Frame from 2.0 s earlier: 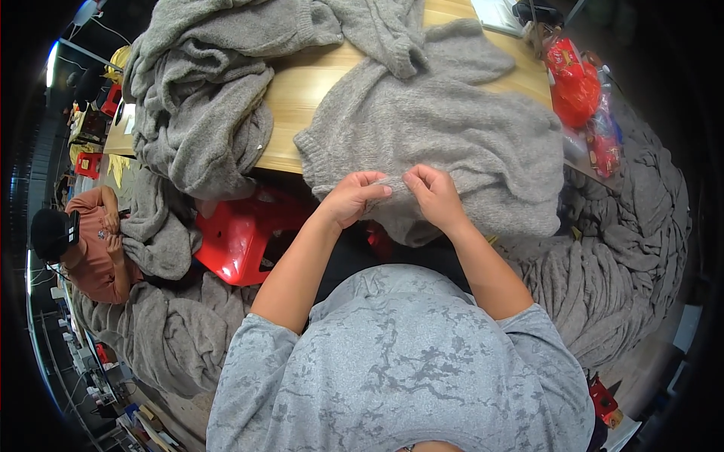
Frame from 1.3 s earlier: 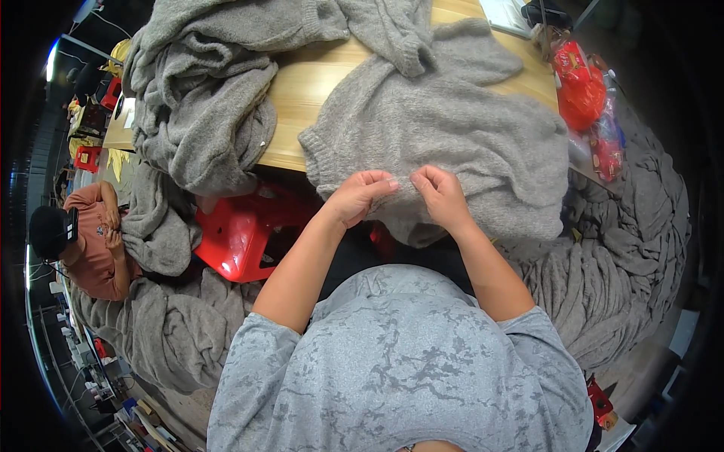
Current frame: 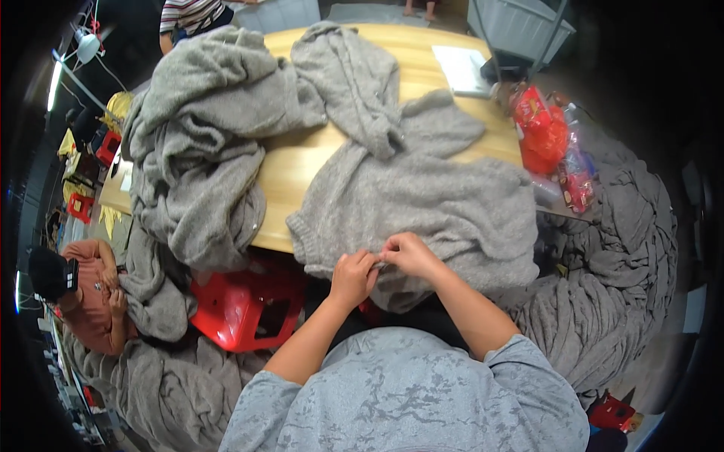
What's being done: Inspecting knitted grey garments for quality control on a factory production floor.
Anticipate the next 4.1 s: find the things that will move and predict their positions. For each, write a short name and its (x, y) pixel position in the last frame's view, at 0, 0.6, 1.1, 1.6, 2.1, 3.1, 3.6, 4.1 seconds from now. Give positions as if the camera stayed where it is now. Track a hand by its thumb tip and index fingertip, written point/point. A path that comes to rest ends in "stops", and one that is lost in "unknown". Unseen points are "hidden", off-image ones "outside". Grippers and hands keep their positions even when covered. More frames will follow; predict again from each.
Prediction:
grey knitted sweater: (421, 209) (419, 211) (412, 211) (412, 212) (413, 215) (239, 366) (369, 309) (684, 140)
left hand: (376, 269)/(379, 261) (375, 258)/(375, 250) (378, 255)/(379, 254) (372, 265)/(376, 249) (352, 264)/(356, 249) outside/(176, 438) (225, 287)/(225, 283) (291, 245)/(290, 239)
right hand: (382, 255)/(388, 255) (386, 257)/(388, 252) (391, 249)/(390, 246) (397, 251)/(394, 244) (425, 254)/(426, 244) (278, 359)/(249, 303) (400, 247)/(393, 231) (631, 253)/(635, 248)

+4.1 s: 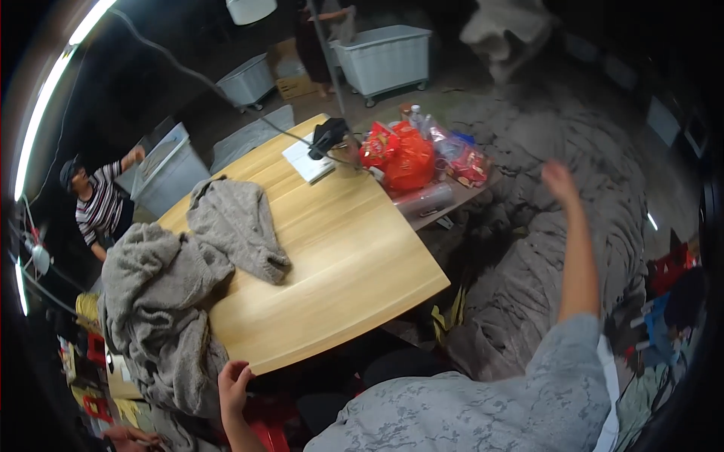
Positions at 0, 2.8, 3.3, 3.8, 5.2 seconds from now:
right hand: (542, 172)/(545, 164) (349, 261)/(340, 253) (356, 264)/(352, 255) stops

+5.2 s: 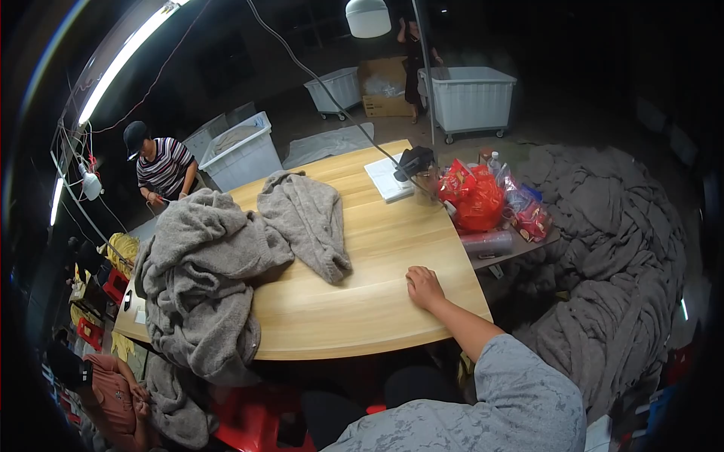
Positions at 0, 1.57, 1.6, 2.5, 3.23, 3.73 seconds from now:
grey knitted sweater: hidden (225, 241) (233, 248) (357, 307) (317, 270) (261, 244)
left hand: outside (286, 270)/(281, 269) (308, 293)/(302, 289) (364, 300)/(360, 279) (249, 182)/(251, 181) (227, 117)/(225, 102)
right hand: (411, 284)/(409, 277) (420, 285)/(416, 277) (420, 285)/(416, 277) (377, 282)/(373, 259) (395, 222)/(387, 209) (319, 232)/(305, 194)

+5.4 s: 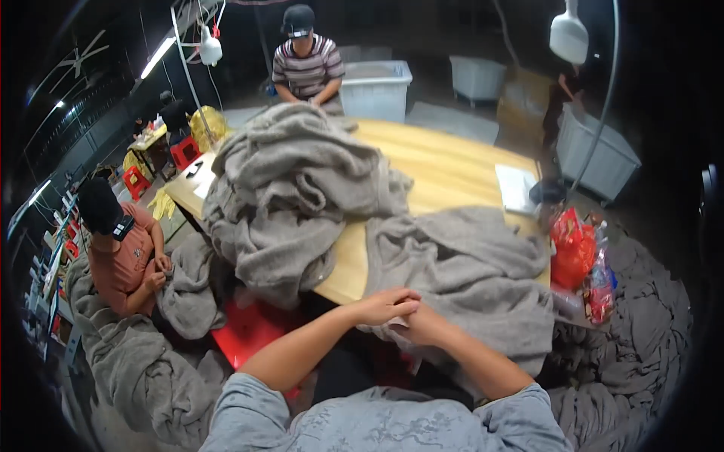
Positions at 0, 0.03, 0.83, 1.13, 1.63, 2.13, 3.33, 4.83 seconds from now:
grey knitted sweater: (466, 282) (468, 280) (458, 289) (459, 285) (454, 283) (446, 287) (442, 287) (451, 289)
left hand: (412, 301)/(416, 289) (412, 309)/(415, 298) (394, 324)/(392, 322) (386, 321)/(387, 324) (354, 292)/(356, 286) (370, 290)/(367, 281) (345, 313)/(340, 297) (370, 312)/(371, 306)
right hand: (394, 329)/(392, 315) (398, 332)/(396, 319) (423, 320)/(429, 306) (391, 326)/(400, 328) (432, 325)/(440, 324) (492, 269)/(494, 250) (514, 321)/(512, 293) (377, 298)/(378, 294)

